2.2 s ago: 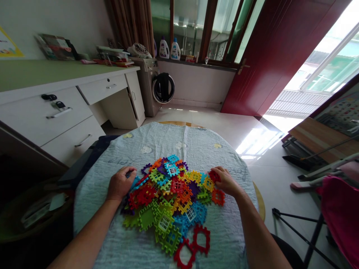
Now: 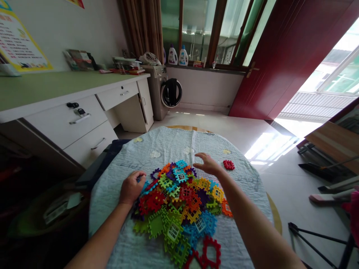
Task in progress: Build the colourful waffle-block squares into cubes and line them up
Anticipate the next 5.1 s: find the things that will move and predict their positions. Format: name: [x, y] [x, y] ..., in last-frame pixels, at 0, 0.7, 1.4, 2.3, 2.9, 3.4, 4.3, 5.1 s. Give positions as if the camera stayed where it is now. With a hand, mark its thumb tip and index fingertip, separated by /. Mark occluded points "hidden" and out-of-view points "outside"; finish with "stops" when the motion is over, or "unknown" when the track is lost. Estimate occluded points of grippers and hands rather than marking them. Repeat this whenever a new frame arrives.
light blue waffle-block square: [181, 165] [181, 165] [181, 165] [181, 165] [181, 165] [187, 184] [213, 186] [214, 185]
light blue waffle-block square with white window: [180, 175] [192, 186] [192, 191] [196, 192] [199, 193] stops
right hand: [194, 166]/[194, 156] [193, 194]/[188, 186] [206, 197]/[198, 189] [196, 206]/[195, 202] [209, 194]/[204, 187] [192, 191]/[187, 190] [216, 183]/[214, 180] [220, 182]/[215, 177]

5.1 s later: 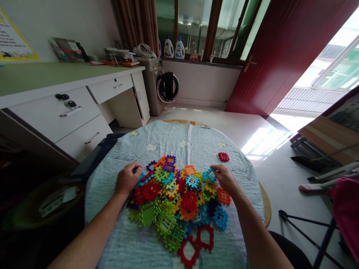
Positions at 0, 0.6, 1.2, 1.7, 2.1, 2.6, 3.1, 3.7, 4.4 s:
light blue waffle-block square: [209, 176] [208, 173] [207, 178] [207, 177] [208, 176] [207, 175] [212, 154] stops
right hand: [215, 172]/[210, 168] [212, 169]/[208, 166] [210, 175]/[206, 172] [204, 182]/[207, 172] [205, 181]/[207, 171] [207, 180]/[208, 170] [212, 160]/[208, 152] [213, 161]/[209, 152] [197, 167]/[193, 160]

